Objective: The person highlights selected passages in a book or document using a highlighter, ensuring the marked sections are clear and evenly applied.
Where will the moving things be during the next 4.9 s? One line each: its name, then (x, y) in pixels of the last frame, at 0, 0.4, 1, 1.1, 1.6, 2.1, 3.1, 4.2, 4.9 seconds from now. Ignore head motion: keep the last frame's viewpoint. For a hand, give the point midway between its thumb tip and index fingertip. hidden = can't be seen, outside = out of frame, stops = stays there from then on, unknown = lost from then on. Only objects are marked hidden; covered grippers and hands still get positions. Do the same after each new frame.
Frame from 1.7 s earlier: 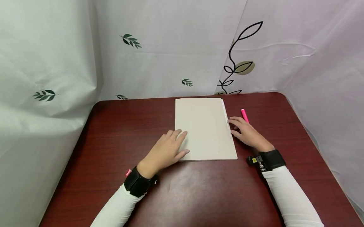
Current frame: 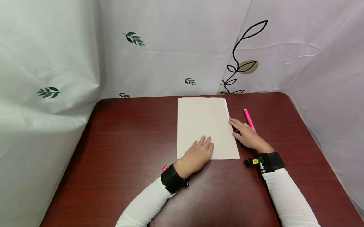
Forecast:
beige folder with clipped papers: (205, 127) (205, 127) (206, 127) (206, 127) (205, 127) (205, 126) (204, 123) (194, 119) (183, 126)
left hand: (209, 151) (209, 151) (209, 150) (209, 150) (208, 149) (208, 148) (204, 147) (186, 142) (170, 136)

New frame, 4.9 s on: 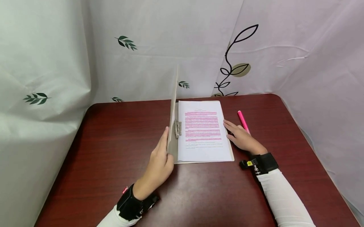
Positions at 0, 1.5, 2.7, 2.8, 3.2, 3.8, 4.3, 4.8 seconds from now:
left hand: (165, 141) (130, 138) (104, 141) (105, 142) (115, 148) (119, 150) stops

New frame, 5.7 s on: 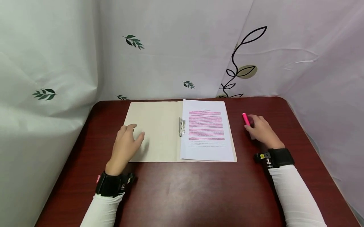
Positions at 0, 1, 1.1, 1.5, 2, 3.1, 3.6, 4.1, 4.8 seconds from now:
pink highlighter: (247, 120) (243, 120) (241, 118) (232, 114) (227, 111) (211, 119) stops
clear highlighter cap: hidden (246, 134) (243, 132) (229, 130) (215, 123) hidden hidden hidden hidden
left hand: (135, 130) (164, 116) (167, 115) (178, 112) (190, 118) (202, 129) (201, 132) (201, 133) (202, 136)
right hand: (247, 121) (242, 122) (240, 120) (229, 116) (220, 114) (204, 122) (200, 124) (201, 124) (202, 125)

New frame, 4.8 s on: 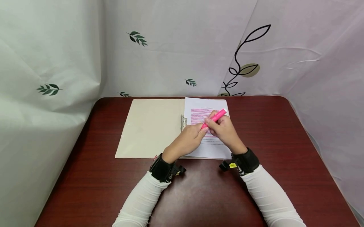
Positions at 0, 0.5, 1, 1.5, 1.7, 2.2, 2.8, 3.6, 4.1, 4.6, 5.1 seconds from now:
pink highlighter: (214, 119) (214, 119) (217, 118) (219, 116) (223, 114) (239, 108) (249, 110) (254, 110) (256, 111) (253, 115) (253, 116)
left hand: (204, 133) (205, 135) (204, 137) (200, 133) (196, 133) (181, 128) (154, 121) (130, 114) (122, 111) (118, 111) (117, 112)
right hand: (205, 123) (206, 123) (208, 122) (210, 117) (216, 114) (232, 107) (242, 109) (248, 108) (251, 110) (249, 112) (248, 114)

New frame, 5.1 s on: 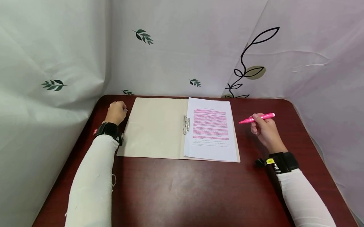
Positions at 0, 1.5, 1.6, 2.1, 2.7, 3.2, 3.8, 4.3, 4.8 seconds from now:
pink highlighter: (257, 119) (256, 119) (256, 118) (253, 119) (247, 123) (240, 126) (236, 124) (221, 129) (215, 131)
left hand: (120, 110) (116, 107) (117, 106) (143, 115) (178, 148) (183, 153) (186, 151) stops
right hand: (252, 116) (247, 116) (247, 116) (244, 117) (236, 120) (230, 123) (226, 121) (209, 131) (204, 134)

